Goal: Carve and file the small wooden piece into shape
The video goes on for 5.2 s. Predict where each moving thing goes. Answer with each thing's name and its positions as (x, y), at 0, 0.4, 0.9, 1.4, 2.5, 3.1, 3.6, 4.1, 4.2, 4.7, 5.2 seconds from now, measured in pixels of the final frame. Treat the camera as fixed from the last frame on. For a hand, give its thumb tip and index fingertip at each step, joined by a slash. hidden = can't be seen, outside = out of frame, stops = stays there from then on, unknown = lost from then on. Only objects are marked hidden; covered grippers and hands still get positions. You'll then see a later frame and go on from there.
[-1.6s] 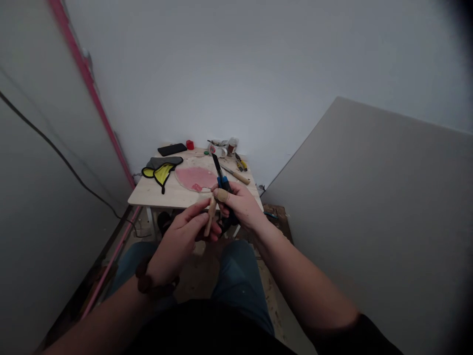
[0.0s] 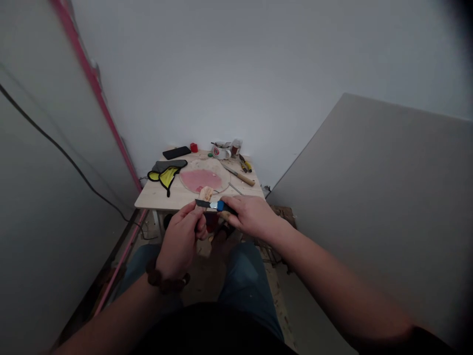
blue and black utility knife: (220, 206) (242, 184) (218, 208) (220, 210) (215, 215) (218, 210) (263, 187) (235, 188) (237, 188) (242, 186) (245, 198)
small wooden piece: (203, 203) (195, 205) (202, 205) (202, 207) (200, 210) (197, 215) (187, 234) (212, 216) (217, 213) (219, 214) (213, 197)
left hand: (207, 206)/(199, 218) (200, 210)/(193, 221) (206, 210)/(202, 216) (208, 213)/(198, 225) (204, 217)/(197, 230) (204, 217)/(198, 232) (196, 230)/(191, 242) (220, 218)/(216, 229) (223, 210)/(221, 225) (231, 218)/(229, 213) (211, 197)/(204, 196)
right hand: (222, 213)/(221, 205) (244, 193)/(242, 189) (217, 217)/(217, 207) (220, 219)/(222, 211) (214, 224)/(216, 215) (221, 218)/(219, 208) (249, 188)/(251, 190) (221, 198)/(229, 206) (224, 202)/(228, 206) (227, 198)/(231, 200) (228, 204)/(233, 208)

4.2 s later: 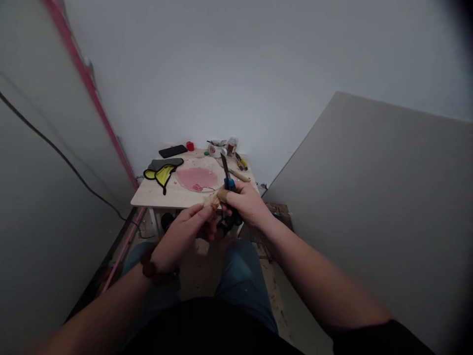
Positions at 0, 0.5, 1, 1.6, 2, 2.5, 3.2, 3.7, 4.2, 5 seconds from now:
blue and black utility knife: (230, 183) (234, 182) (237, 193) (242, 197) (244, 187) (237, 184) (214, 204) (238, 181) (221, 195) (233, 187)
small wooden piece: (210, 208) (212, 209) (206, 193) (207, 189) (217, 199) (215, 206) (201, 194) (206, 200) (205, 204) (203, 211)
left hand: (216, 205)/(214, 220) (224, 212)/(222, 208) (203, 192)/(198, 192) (208, 199)/(213, 207) (217, 215)/(221, 197) (222, 210)/(220, 229) (199, 203)/(202, 222) (201, 208)/(206, 224) unknown
right hand: (216, 197)/(221, 202) (220, 194)/(224, 196) (220, 199)/(226, 204) (220, 198)/(224, 200) (226, 188)/(226, 188) (219, 183)/(228, 193) (213, 212)/(214, 212) (228, 183)/(231, 187) (212, 202)/(215, 200) (230, 195)/(232, 195)

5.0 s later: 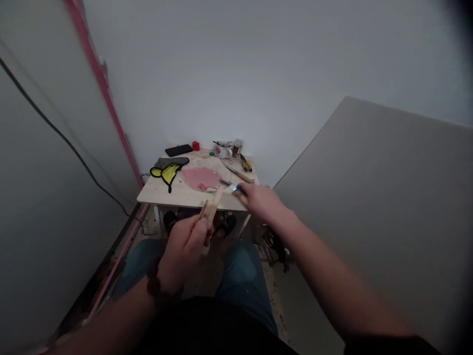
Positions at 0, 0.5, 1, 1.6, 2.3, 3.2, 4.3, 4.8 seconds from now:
blue and black utility knife: (239, 188) (221, 208) (219, 206) (220, 205) (241, 187) (223, 222) (221, 205) (219, 210)
small wooden piece: (210, 211) (208, 197) (206, 197) (207, 199) (217, 212) (209, 202) hidden (205, 214)
left hand: (204, 215)/(208, 236) (210, 208)/(212, 225) (210, 209)/(210, 224) (210, 209)/(207, 227) (218, 213)/(222, 225) (210, 198)/(217, 203) unknown
right hand: (235, 197)/(237, 197) (218, 216)/(221, 214) (216, 215)/(220, 212) (214, 213)/(218, 208) (225, 192)/(228, 196) (213, 227)/(211, 218) (212, 208)/(214, 206) (213, 217)/(217, 211)

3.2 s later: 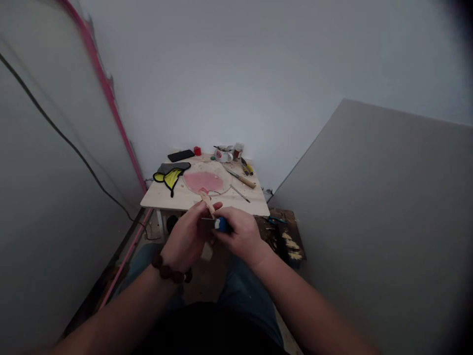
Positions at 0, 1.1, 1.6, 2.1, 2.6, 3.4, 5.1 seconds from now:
blue and black utility knife: (222, 225) (220, 208) (219, 214) (218, 215) (215, 211) (222, 199) (200, 209)
small wooden piece: (208, 205) hidden (204, 217) (204, 216) (201, 213) (194, 212) (191, 210)
right hand: (213, 230)/(211, 221) (211, 212)/(214, 210) (213, 220)/(217, 215) (214, 222)/(217, 218) (211, 218)/(218, 215) (219, 205)/(221, 200) (204, 213)/(199, 205)

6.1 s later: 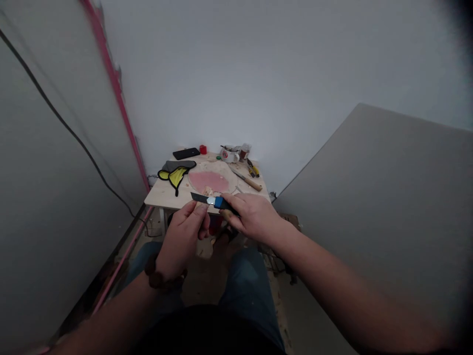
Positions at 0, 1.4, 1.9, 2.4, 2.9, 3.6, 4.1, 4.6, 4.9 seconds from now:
blue and black utility knife: (219, 202) (243, 189) (243, 195) (233, 200) (227, 218) (241, 208) (230, 215) (228, 216) (226, 216)
small wooden piece: (201, 210) (221, 211) (222, 217) (217, 228) (208, 227) stops
left hand: (208, 204)/(205, 224) (229, 219)/(229, 211) (225, 214)/(228, 227) (222, 208)/(225, 230) (213, 214)/(217, 230) (216, 222)/(212, 238) (216, 222)/(216, 240) (213, 218)/(210, 235) (215, 222)/(214, 241)
right hand: (225, 211)/(218, 194) (232, 202)/(228, 196) (231, 212)/(230, 207) (222, 213)/(222, 210) (226, 228)/(230, 224) (242, 212)/(241, 208) (229, 219)/(233, 212) (227, 226)/(228, 222) (227, 221)/(228, 213)

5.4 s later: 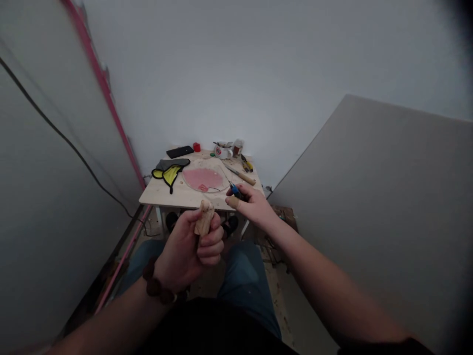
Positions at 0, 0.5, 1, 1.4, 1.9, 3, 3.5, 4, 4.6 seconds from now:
blue and black utility knife: (234, 190) (229, 192) (225, 211) (261, 174) (224, 211) (225, 214) (239, 195) (229, 217) (229, 216)
small wooden piece: (204, 219) (211, 220) (202, 215) (203, 225) (202, 212) (203, 217) (208, 228) (206, 224) (210, 222)
left hand: (209, 210)/(212, 229) (222, 215)/(218, 233) (208, 213)/(206, 231) (214, 221)/(211, 238) (205, 208)/(201, 231) (210, 213)/(206, 228) (212, 227)/(211, 242) (218, 219)/(218, 227) (218, 218)/(213, 232)
right hand: (225, 200)/(228, 198) (214, 202)/(221, 210) (220, 221)/(227, 214) (252, 181)/(256, 184) (221, 221)/(221, 217) (222, 225)/(221, 219) (240, 202)/(238, 197) (224, 226)/(220, 225) (226, 224)/(223, 221)

